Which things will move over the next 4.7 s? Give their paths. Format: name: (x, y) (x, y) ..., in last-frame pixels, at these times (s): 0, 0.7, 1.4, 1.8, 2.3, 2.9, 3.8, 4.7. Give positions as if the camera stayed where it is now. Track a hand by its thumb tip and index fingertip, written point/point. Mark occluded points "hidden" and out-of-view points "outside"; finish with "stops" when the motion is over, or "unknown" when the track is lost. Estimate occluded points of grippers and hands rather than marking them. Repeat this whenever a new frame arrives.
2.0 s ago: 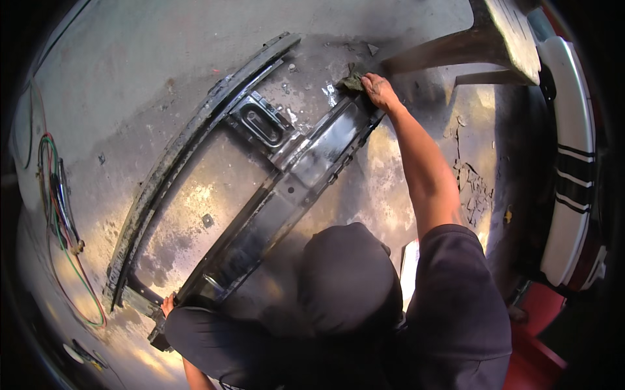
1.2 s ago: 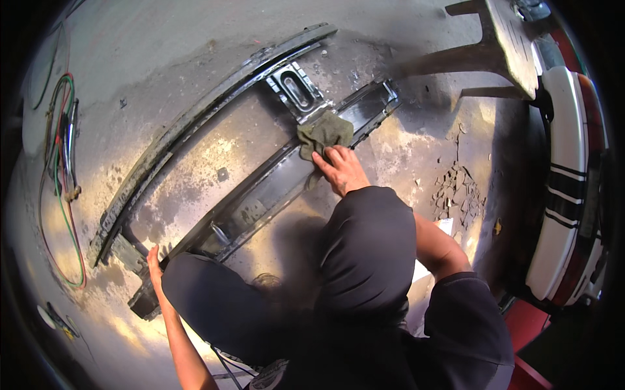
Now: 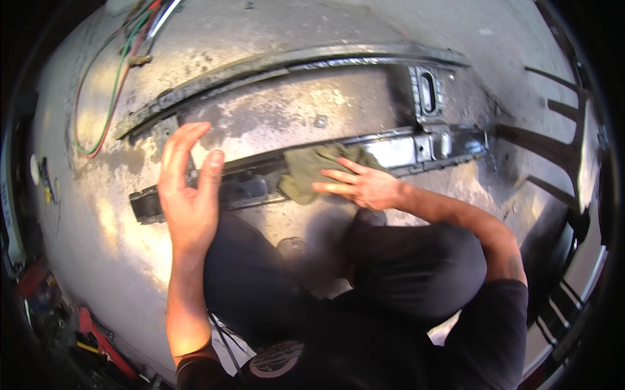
olive green rag: (317, 170) (390, 160) (518, 333) (527, 320) (254, 337) hidden hidden hidden
left hand: (219, 154)/(210, 127) (321, 222)/(311, 187) outside outside (80, 350)/(82, 344) (47, 295)/(51, 294) unknown
right hand: (352, 201)/(329, 191) (399, 165)/(392, 165) (540, 337)/(531, 326) unknown

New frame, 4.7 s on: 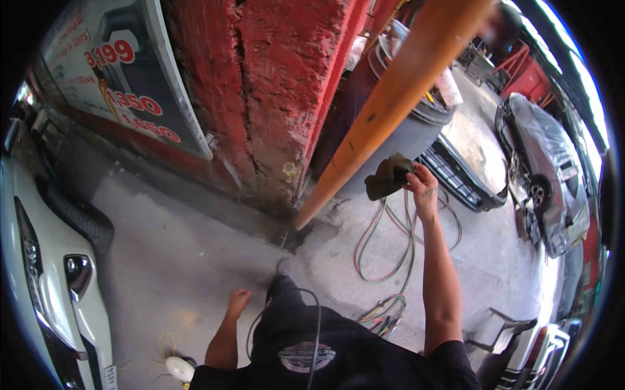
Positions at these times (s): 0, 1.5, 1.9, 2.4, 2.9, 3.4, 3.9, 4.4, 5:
olive green rag: (389, 176) (344, 147) (344, 147) (344, 147) hidden hidden hidden hidden hidden
left hand: (247, 293)/(247, 293) (259, 237)/(259, 237) (296, 240)/(293, 241) (332, 275)/(328, 273) (392, 282)/(387, 279) (443, 303)/(439, 301) (469, 325)/(465, 322) (471, 337)/(469, 334) (453, 365)/(452, 364)
right hand: (409, 174)/(408, 166) (359, 296)/(358, 289) (335, 370)/(336, 365) (336, 386)/(338, 382) (360, 388)/(361, 384) (383, 384)/(383, 381) outside outside (457, 355)/(454, 353)

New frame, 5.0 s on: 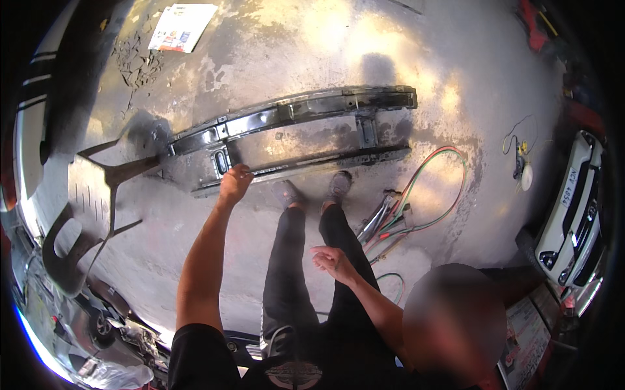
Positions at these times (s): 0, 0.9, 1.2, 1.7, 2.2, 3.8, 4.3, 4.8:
black metal bumper reinforcement beam: (291, 110) (332, 120) (332, 161) (329, 194) (330, 200) (521, 105) (526, 63) (549, 64)
left hand: (254, 176)/(248, 169) (288, 135)/(282, 117) (294, 176)/(293, 156) (305, 199)/(299, 195) (325, 188)/(315, 200) (485, 116)/(478, 138) (511, 53)/(510, 66) (543, 54)/(540, 61)
right hand: (317, 259)/(312, 252) (309, 244)/(303, 239) (330, 211)/(327, 204) (337, 193)/(343, 194) (336, 201)/(344, 197) (488, 224)/(482, 218) (504, 194)/(500, 192) (519, 162)/(514, 163)

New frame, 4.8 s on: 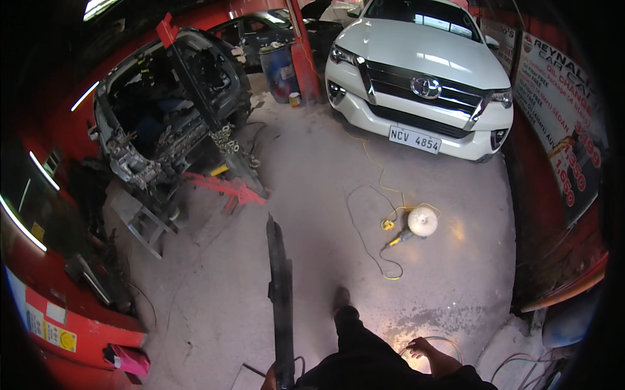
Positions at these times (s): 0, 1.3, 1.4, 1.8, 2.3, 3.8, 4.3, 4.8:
black metal bumper reinforcement beam: (282, 327) (274, 151) (274, 148) (279, 136) (285, 109) (304, 96) (313, 80) (319, 71)
left hand: (279, 360)/(289, 359) (266, 157)/(275, 161) (264, 153)/(273, 158) (272, 140)/(277, 141) (280, 112)/(284, 114) (295, 96)/(298, 99) (306, 79)/(309, 83) (314, 70)/(317, 73)
right hand: (406, 346)/(407, 345) (353, 160)/(354, 161) (347, 148)/(348, 149) (309, 110)/(309, 110) (308, 103)/(308, 104) (323, 80)/(325, 82) (333, 75)/(335, 77) (338, 71)/(340, 72)

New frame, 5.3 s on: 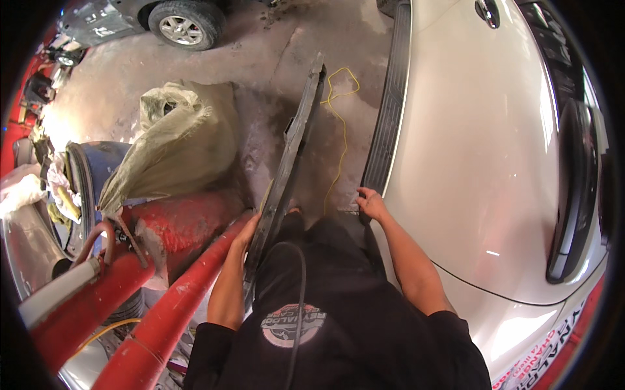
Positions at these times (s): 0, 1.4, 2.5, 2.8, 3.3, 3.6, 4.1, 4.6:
black metal bumper reinforcement beam: (273, 200) (306, 97) (316, 21) (319, 10) outside outside outside outside
left hand: (260, 211)/(269, 217) (294, 88)/(298, 102) (305, 20)/(309, 33) (311, 7)/(311, 21) outside outside outside outside
right hand: (358, 198)/(359, 187) (382, 71)/(379, 71) (394, 12)/(393, 14) outside outside outside outside outside

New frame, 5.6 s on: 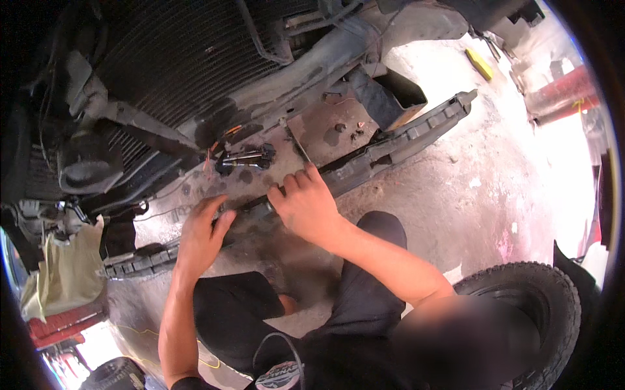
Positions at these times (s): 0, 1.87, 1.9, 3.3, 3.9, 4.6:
black metal bumper reinforcement beam: (283, 199) (262, 219) (262, 215) (241, 253) (228, 255) (251, 235)
left hand: (230, 216)/(223, 200) (252, 247)/(226, 219) (251, 245)/(225, 218) (263, 272)/(249, 249) (260, 267)/(249, 243) (247, 268)/(237, 231)
right hand: (286, 202)/(283, 189) (285, 207)/(282, 194) (286, 206)/(283, 193) (287, 257)/(293, 220) (281, 254)/(292, 214) (282, 243)/(289, 208)

